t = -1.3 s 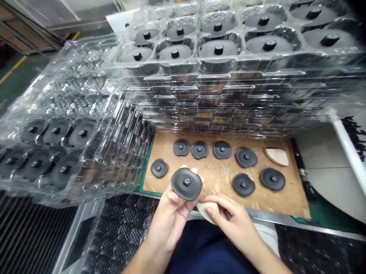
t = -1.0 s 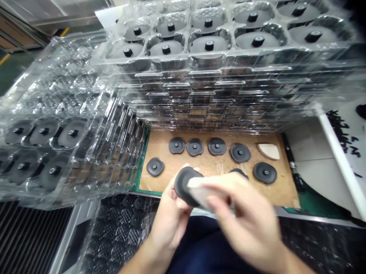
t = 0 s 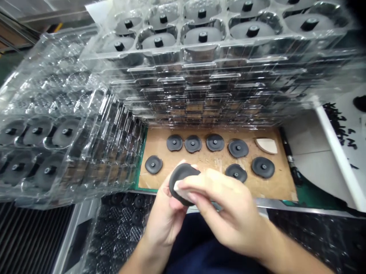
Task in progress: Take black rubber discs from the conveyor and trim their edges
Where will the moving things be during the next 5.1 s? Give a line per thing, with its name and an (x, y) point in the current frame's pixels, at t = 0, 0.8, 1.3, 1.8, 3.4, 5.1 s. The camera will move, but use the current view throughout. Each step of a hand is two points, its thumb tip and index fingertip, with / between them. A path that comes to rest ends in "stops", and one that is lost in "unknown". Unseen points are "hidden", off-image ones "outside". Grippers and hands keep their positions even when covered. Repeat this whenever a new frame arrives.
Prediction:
black rubber disc: (183, 183) (182, 194) (191, 203) (186, 205) (180, 185) (182, 206)
cream wedge-shaped pad: (183, 190) (191, 216) (204, 191) (190, 174) (204, 180) (204, 183)
left hand: (188, 197)/(182, 164) (190, 203)/(187, 173) (191, 198)/(197, 181) (179, 220)/(195, 183) (169, 193)/(179, 172) (168, 217)/(190, 184)
right hand: (200, 201)/(183, 200) (185, 206)/(171, 207) (213, 200)/(198, 196) (203, 177)/(186, 174) (202, 180)/(198, 176) (206, 177)/(199, 172)

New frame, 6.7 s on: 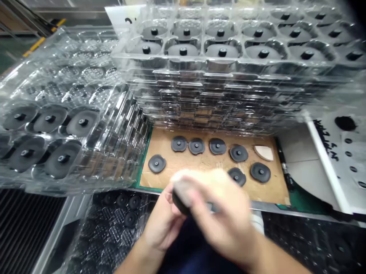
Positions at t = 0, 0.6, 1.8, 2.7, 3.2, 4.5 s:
black rubber disc: (181, 201) (198, 189) hidden (199, 197) hidden hidden
cream wedge-shaped pad: (183, 191) (213, 190) (184, 168) (205, 181) hidden (190, 189)
left hand: (181, 202)/(186, 173) (196, 200)/(194, 169) unknown
right hand: (201, 188)/(189, 175) (222, 194)/(207, 189) (211, 181)/(191, 175) (212, 180)/(191, 185) (200, 186)/(182, 193) (210, 188)/(190, 192)

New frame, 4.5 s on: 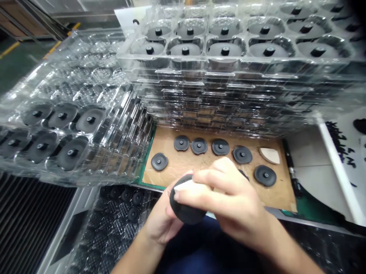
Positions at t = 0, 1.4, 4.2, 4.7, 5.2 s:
cream wedge-shaped pad: (186, 187) (194, 175) stops
right hand: (205, 187)/(185, 190) (198, 189)/(189, 190) unknown

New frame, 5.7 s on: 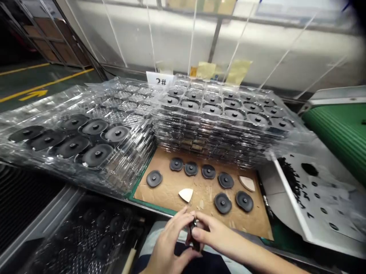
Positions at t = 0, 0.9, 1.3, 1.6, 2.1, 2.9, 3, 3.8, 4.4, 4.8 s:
black rubber disc: (195, 234) (181, 178) (188, 177) (187, 178) (175, 180) (173, 181) (173, 181) (178, 187) (181, 185) (184, 180)
cream wedge-shaped pad: (186, 195) (185, 179) (201, 177) (201, 177) (189, 192) (182, 195) (186, 185) (195, 186) (194, 193) (199, 182)
left hand: (195, 249)/(191, 217) (184, 179)/(183, 173) (190, 179)/(188, 169) (189, 181)/(186, 168) (169, 178)/(170, 170) (173, 188)/(171, 172) (174, 189)/(170, 172) (175, 188)/(181, 175) (179, 187)/(180, 172) (186, 190)/(178, 170)
right hand: (190, 235)/(183, 226) (185, 177)/(178, 172) (200, 184)/(194, 176) (201, 188)/(195, 179) (190, 192)/(188, 186) (186, 196)/(178, 187) (186, 195)/(178, 187) (197, 189)/(187, 183) (198, 196)/(189, 188) (196, 196)/(190, 188)

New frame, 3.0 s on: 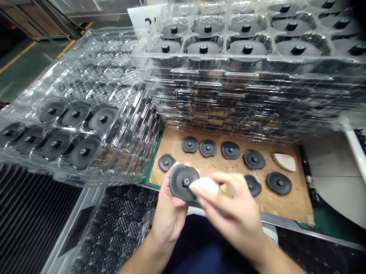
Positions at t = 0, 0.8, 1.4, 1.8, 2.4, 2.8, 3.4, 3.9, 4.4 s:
black rubber disc: (185, 183) (193, 193) (196, 190) (201, 184) (192, 175) (196, 176) (207, 187) (213, 191) (216, 198)
cream wedge-shaped pad: (204, 186) (218, 188) (217, 203) (223, 183) (222, 169) (232, 183) (217, 204) (229, 177) (219, 167)
left hand: (187, 201)/(180, 167) (188, 199)/(195, 170) (194, 200)/(194, 166) (206, 206)/(190, 166) (186, 182)/(184, 161) (193, 182)/(189, 161) (212, 204)/(205, 168) (214, 200)/(208, 170) (214, 207)/(213, 181)
right hand: (206, 200)/(193, 190) (221, 190)/(206, 186) (223, 203)/(209, 195) (221, 204)/(210, 193) (222, 179)/(213, 174) (228, 178)/(222, 176) (210, 198)/(198, 196) (236, 182)/(222, 178) (229, 172)/(214, 169)

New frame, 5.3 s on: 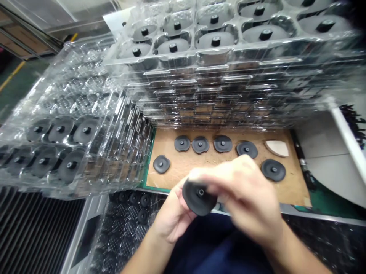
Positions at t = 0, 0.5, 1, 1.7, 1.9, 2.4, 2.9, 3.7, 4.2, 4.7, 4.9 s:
black rubber disc: (200, 195) (197, 193) (195, 192) (192, 192) (195, 196) (208, 213) (196, 201) (180, 187) (187, 196) (196, 208) (184, 197)
cream wedge-shaped pad: (198, 179) hidden hidden (215, 179) (218, 183) hidden hidden (181, 208) (206, 188) hidden hidden
right hand: (209, 184)/(193, 179) (202, 187)/(183, 193) (201, 176)/(183, 179) (214, 175)/(208, 170) (216, 179)/(209, 174) (210, 207)/(187, 209) (209, 201)/(187, 208) (182, 204)/(168, 196) (210, 197)/(194, 189) (203, 182)/(184, 185) (206, 179)/(199, 176)

